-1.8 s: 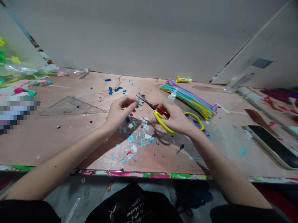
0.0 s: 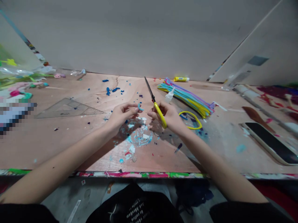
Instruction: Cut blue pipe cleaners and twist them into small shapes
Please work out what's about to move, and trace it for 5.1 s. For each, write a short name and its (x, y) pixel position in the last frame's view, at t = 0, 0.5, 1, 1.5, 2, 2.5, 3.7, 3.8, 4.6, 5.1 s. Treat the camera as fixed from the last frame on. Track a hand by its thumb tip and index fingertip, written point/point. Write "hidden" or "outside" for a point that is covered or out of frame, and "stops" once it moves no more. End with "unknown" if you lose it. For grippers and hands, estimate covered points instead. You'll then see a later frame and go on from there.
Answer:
scissors with red and yellow handles: (156, 105) (156, 105) (150, 118) (149, 125) stops
small light blue pipe cleaner shape: (140, 107) (144, 113) (134, 107) (121, 113) (117, 112) stops
bundle of multicolored pipe cleaners: (187, 97) (187, 97) (187, 97) (187, 97) (187, 97) (187, 97) (182, 70) (173, 68) (155, 85) (164, 79)
left hand: (140, 109)/(139, 107) (144, 115)/(143, 111) (132, 102)/(133, 100) (124, 109)/(123, 110) (115, 98)/(115, 102) (120, 97)/(120, 101) (120, 94)/(121, 93) (116, 88)/(116, 82) (117, 92)/(117, 94) (108, 85)/(108, 86)
right hand: (146, 113)/(154, 113) (144, 112)/(152, 113) (151, 122)/(157, 122) (151, 126)/(155, 125) (152, 126)/(155, 126) (177, 101)/(176, 102) (195, 89)/(204, 76) (190, 90)/(198, 75) (179, 99)/(178, 83) (186, 93)/(190, 78)

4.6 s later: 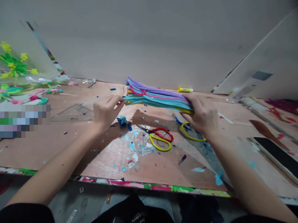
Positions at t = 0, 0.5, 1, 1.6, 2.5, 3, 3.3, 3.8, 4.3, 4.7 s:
bundle of multicolored pipe cleaners: (160, 97) (169, 91) (209, 79) (189, 111) (193, 112) stops
long light blue pipe cleaner: hidden (132, 94) (134, 70) (139, 87) (145, 92) (143, 101) (153, 91) (128, 108) (118, 112) (127, 115)
left hand: (124, 101)/(124, 103) (117, 94)/(116, 96) (91, 81)/(90, 83) (108, 90)/(106, 93) (112, 90)/(111, 93) (111, 93)/(110, 94) (115, 94)/(115, 95) (158, 121)/(158, 122) (151, 120)/(149, 120) (150, 122)/(151, 128)
right hand: (183, 110)/(182, 96) (190, 105)/(194, 91) (214, 101)/(230, 91) (191, 115)/(198, 112) (177, 109)/(176, 113) (172, 112)/(174, 122) (177, 106)/(176, 118) (156, 121)/(158, 130) (154, 124)/(155, 129) (160, 120)/(160, 124)

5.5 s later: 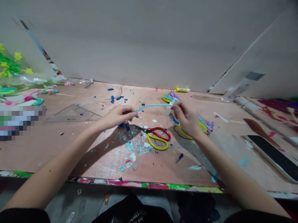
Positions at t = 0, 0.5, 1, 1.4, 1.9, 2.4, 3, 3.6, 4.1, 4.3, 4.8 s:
long light blue pipe cleaner: (149, 106) (149, 97) (150, 101) (154, 106) (156, 110) (159, 110) (152, 103) (187, 156) (195, 178) (192, 176) (182, 139)
left hand: (137, 114)/(136, 120) (131, 109)/(131, 117) (142, 115)/(140, 122) (142, 118)/(141, 125) (145, 120)/(143, 128) (147, 121)/(146, 125) (149, 124)/(148, 127) (147, 127)/(147, 129) (155, 154)/(154, 148) (152, 161)/(148, 152) (140, 123)/(138, 124)
right hand: (175, 106)/(172, 111) (163, 117)/(166, 120) (148, 128)/(150, 132) (145, 132)/(146, 137) (143, 139)/(143, 143) (143, 138)/(144, 142) (145, 132)/(151, 128) (150, 126)/(151, 130) (152, 125)/(150, 128) (152, 125)/(151, 127) (156, 125)/(153, 132)

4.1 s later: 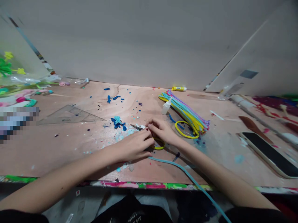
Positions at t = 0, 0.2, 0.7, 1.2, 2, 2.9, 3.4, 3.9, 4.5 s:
long light blue pipe cleaner: (191, 177) (188, 175) (178, 138) (146, 112) (149, 92) (157, 101) (158, 105) (152, 104) (158, 117)
left hand: (151, 154)/(151, 149) (148, 161)/(145, 152) (137, 123)/(134, 125) (115, 107)/(121, 108) (126, 113)/(125, 114) (143, 126)/(141, 129) (144, 127)/(142, 129) (144, 133)/(145, 127) (142, 136)/(147, 125)
right hand: (148, 125)/(147, 128) (148, 125)/(147, 127) (152, 125)/(150, 132) (162, 118)/(162, 123) (163, 115)/(160, 119) (143, 128)/(144, 129) (145, 128)/(145, 129) (145, 129)/(144, 129) (139, 134)/(141, 133)

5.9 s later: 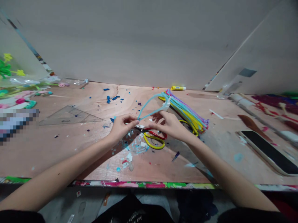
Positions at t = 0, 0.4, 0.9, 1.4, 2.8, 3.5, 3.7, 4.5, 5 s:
scissors with red and yellow handles: (149, 133) (148, 133) (158, 109) (166, 109) (166, 109) (169, 108) (170, 108) (151, 135) (149, 143)
long light blue pipe cleaner: (163, 95) (147, 79) (143, 77) (146, 82) (156, 93) (155, 101) (153, 104) (135, 87) (154, 122)
left hand: (140, 122)/(138, 123) (133, 113)/(131, 114) (128, 111)/(127, 111) (129, 112)/(128, 112) (134, 117)/(134, 117) (136, 121)/(138, 122) (137, 121)/(138, 122) (130, 110)/(127, 111) (135, 130)/(136, 132)
right hand: (148, 124)/(152, 119) (152, 136)/(158, 136) (157, 118)/(160, 119) (185, 98)/(156, 116) (183, 98)/(158, 115) (182, 100)/(167, 119) (186, 96)/(166, 113) (154, 137)/(158, 134) (151, 135)/(152, 135)

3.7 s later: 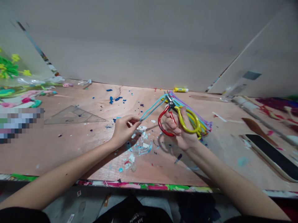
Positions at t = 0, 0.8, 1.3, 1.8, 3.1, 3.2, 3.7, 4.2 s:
scissors with red and yellow handles: (174, 110) (154, 136) (152, 144) stops
long light blue pipe cleaner: (156, 105) (138, 88) (156, 123) (153, 131) (141, 136) (138, 140) (146, 129) (148, 132)
left hand: (140, 122)/(141, 123) (132, 111)/(130, 112) (137, 131)/(139, 133) (138, 132)/(138, 135) (149, 131)/(148, 141) (150, 136)/(146, 141) (146, 127)/(139, 132) (150, 131)/(141, 138)
right hand: (190, 99)/(169, 115) (156, 139)/(161, 136) (154, 136)/(154, 137) (160, 133)/(162, 132) (159, 128)/(158, 130) (156, 131)/(156, 133) (153, 131)/(153, 130) (156, 129)/(153, 128)

